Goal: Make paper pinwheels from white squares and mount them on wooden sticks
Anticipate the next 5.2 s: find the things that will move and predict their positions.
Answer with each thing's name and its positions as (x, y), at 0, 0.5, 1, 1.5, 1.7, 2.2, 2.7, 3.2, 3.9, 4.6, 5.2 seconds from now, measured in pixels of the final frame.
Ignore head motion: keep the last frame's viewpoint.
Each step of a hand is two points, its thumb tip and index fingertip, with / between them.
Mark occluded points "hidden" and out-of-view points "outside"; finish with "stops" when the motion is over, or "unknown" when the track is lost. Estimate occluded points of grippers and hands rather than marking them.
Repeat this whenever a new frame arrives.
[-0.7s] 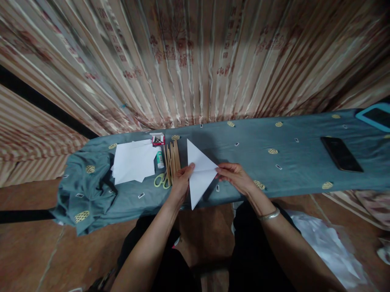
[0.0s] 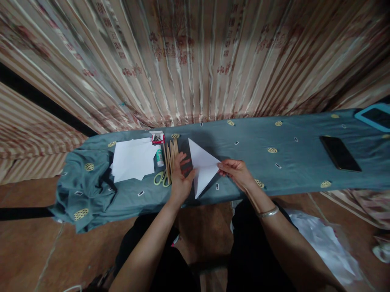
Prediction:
creased white paper square: (203, 166) (206, 163) (206, 162) (205, 162) (205, 162) (206, 167) (200, 157) (162, 146) (125, 154) (124, 152) (139, 148)
green-handled scissors: (162, 177) (162, 177) (162, 177) (162, 177) (162, 177) (162, 177) (162, 177) (164, 177) (168, 178) (171, 192) (196, 197)
left hand: (198, 169)/(185, 154) (214, 181)/(202, 162) (214, 181)/(201, 161) (210, 176)/(201, 162) (210, 175)/(201, 162) (206, 172)/(201, 162) (187, 161)/(190, 158) (153, 154)/(152, 148) (113, 166)/(115, 158) (112, 165)/(114, 155) (128, 158)/(128, 148)
right hand: (217, 166)/(218, 168) (216, 164)/(215, 167) (212, 170)/(214, 169) (211, 169)/(214, 172) (211, 169)/(214, 171) (210, 170)/(212, 172) (221, 161)/(224, 165) (207, 172)/(204, 174) (170, 183)/(171, 182) (175, 196)/(176, 185) (194, 204)/(196, 189)

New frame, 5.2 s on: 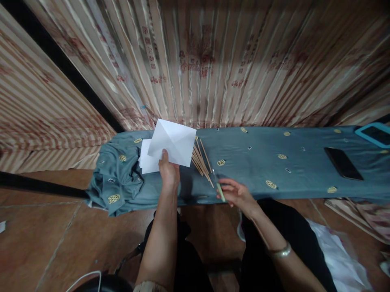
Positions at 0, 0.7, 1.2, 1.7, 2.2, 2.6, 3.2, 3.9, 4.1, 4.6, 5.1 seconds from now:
creased white paper square: (173, 142) (182, 140) (199, 139) (215, 141) (220, 141) (221, 142) (223, 142) (222, 141) (222, 141) (225, 143) (227, 144)
green-handled scissors: (219, 188) (220, 167) (236, 168) (243, 172) stops
left hand: (164, 149)/(163, 142) (173, 146)/(174, 140) (195, 147)/(192, 140) (220, 152)/(207, 142) (224, 153)/(215, 143) (225, 155)/(214, 144) (227, 155)/(218, 145) (226, 154)/(216, 146) (226, 154)/(216, 146) (230, 156)/(221, 149) (232, 158)/(222, 150)
right hand: (218, 194)/(217, 183) (216, 169)/(217, 167) (235, 168)/(226, 167) (243, 175)/(229, 174) (244, 175)/(230, 174) (242, 176)/(230, 174) stops

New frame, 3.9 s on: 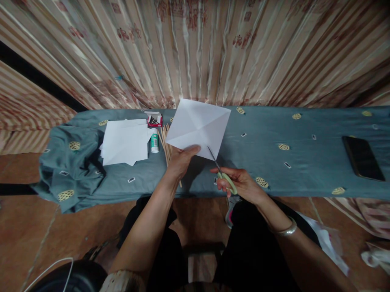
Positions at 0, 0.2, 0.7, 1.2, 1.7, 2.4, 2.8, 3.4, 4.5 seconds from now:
creased white paper square: (199, 128) (198, 128) (202, 130) (205, 132) (207, 134) (210, 135) (212, 136) (212, 136) (218, 161)
green-handled scissors: (221, 173) (221, 173) (222, 172) (223, 172) (224, 171) (225, 170) (226, 171) (226, 171) (255, 152)
left hand: (202, 147)/(191, 134) (202, 147)/(191, 134) (206, 150)/(198, 138) (209, 153)/(199, 140) (211, 155)/(202, 142) (212, 156)/(204, 145) (212, 156)/(206, 146) (212, 157)/(205, 145) (210, 171)/(209, 163)
right hand: (216, 182)/(209, 172) (217, 182)/(209, 173) (217, 182)/(208, 172) (217, 180)/(209, 172) (217, 179)/(211, 173) (219, 179)/(212, 173) (219, 177)/(212, 174) (219, 178)/(215, 177) (241, 156)/(241, 149)

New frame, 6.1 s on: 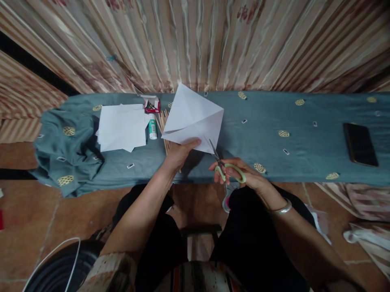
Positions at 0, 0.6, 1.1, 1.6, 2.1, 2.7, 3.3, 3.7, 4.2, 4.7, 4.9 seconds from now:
creased white paper square: (194, 121) (193, 121) (196, 117) (203, 115) (207, 115) (206, 115) (205, 114) (204, 116) (209, 119) (208, 120) (211, 122)
left hand: (202, 141)/(194, 129) (202, 142)/(197, 128) (202, 142)/(197, 132) (210, 140)/(205, 130) (214, 141)/(209, 135) (213, 141)/(208, 137) (213, 141)/(207, 135) (213, 137)/(207, 133) (215, 143)/(209, 131) (215, 143)/(210, 134) (218, 145)/(213, 139)
right hand: (225, 169)/(209, 172) (221, 172)/(210, 171) (215, 176)/(209, 170) (221, 172)/(214, 167) (224, 173)/(215, 168) (221, 175)/(215, 167) (220, 174)/(217, 167) (219, 175)/(216, 168) (217, 176)/(216, 168) (217, 174)/(215, 167) (217, 172)/(215, 166)

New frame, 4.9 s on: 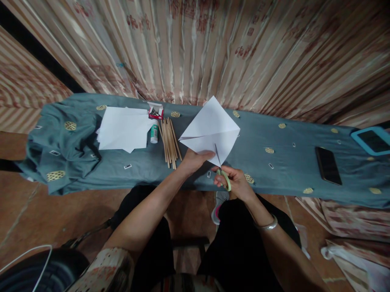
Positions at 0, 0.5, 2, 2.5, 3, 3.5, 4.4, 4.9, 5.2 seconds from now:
creased white paper square: (211, 133) (210, 133) (215, 138) (215, 138) (197, 132) (213, 156) (194, 126) (199, 129) (200, 130)
green-handled scissors: (222, 172) (222, 172) (225, 172) (226, 173) (244, 169) (239, 157) (223, 171) stops
left hand: (215, 154)/(211, 148) (215, 151)/(211, 144) (215, 153)/(210, 147) (215, 152)/(210, 145) (198, 144)/(194, 135) (203, 152)/(206, 152) (197, 140)/(189, 129) (200, 143)/(192, 130) (201, 144)/(193, 130)
right hand: (213, 178)/(211, 173) (213, 179)/(212, 175) (215, 178)/(216, 179) (214, 178)/(213, 177) (235, 170)/(232, 169) (227, 160)/(229, 155) (220, 173)/(213, 173) (219, 176)/(211, 178) (218, 176)/(211, 178)

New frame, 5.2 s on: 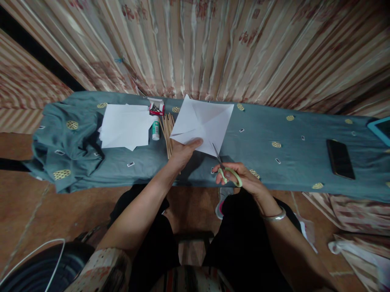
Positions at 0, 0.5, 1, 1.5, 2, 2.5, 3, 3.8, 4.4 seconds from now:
creased white paper square: (202, 125) (202, 124) (206, 125) (212, 124) (211, 124) (214, 128) (213, 128) (214, 132) (218, 133)
left hand: (203, 140)/(195, 126) (203, 140)/(195, 126) (206, 141)/(200, 128) (210, 140)/(204, 127) (210, 140)/(203, 127) (212, 144)/(208, 134) (212, 145)/(207, 136) (215, 149)/(208, 140) (217, 151)/(211, 142)
right hand: (221, 173)/(214, 174) (219, 176)/(215, 175) (222, 181)/(218, 176) stops

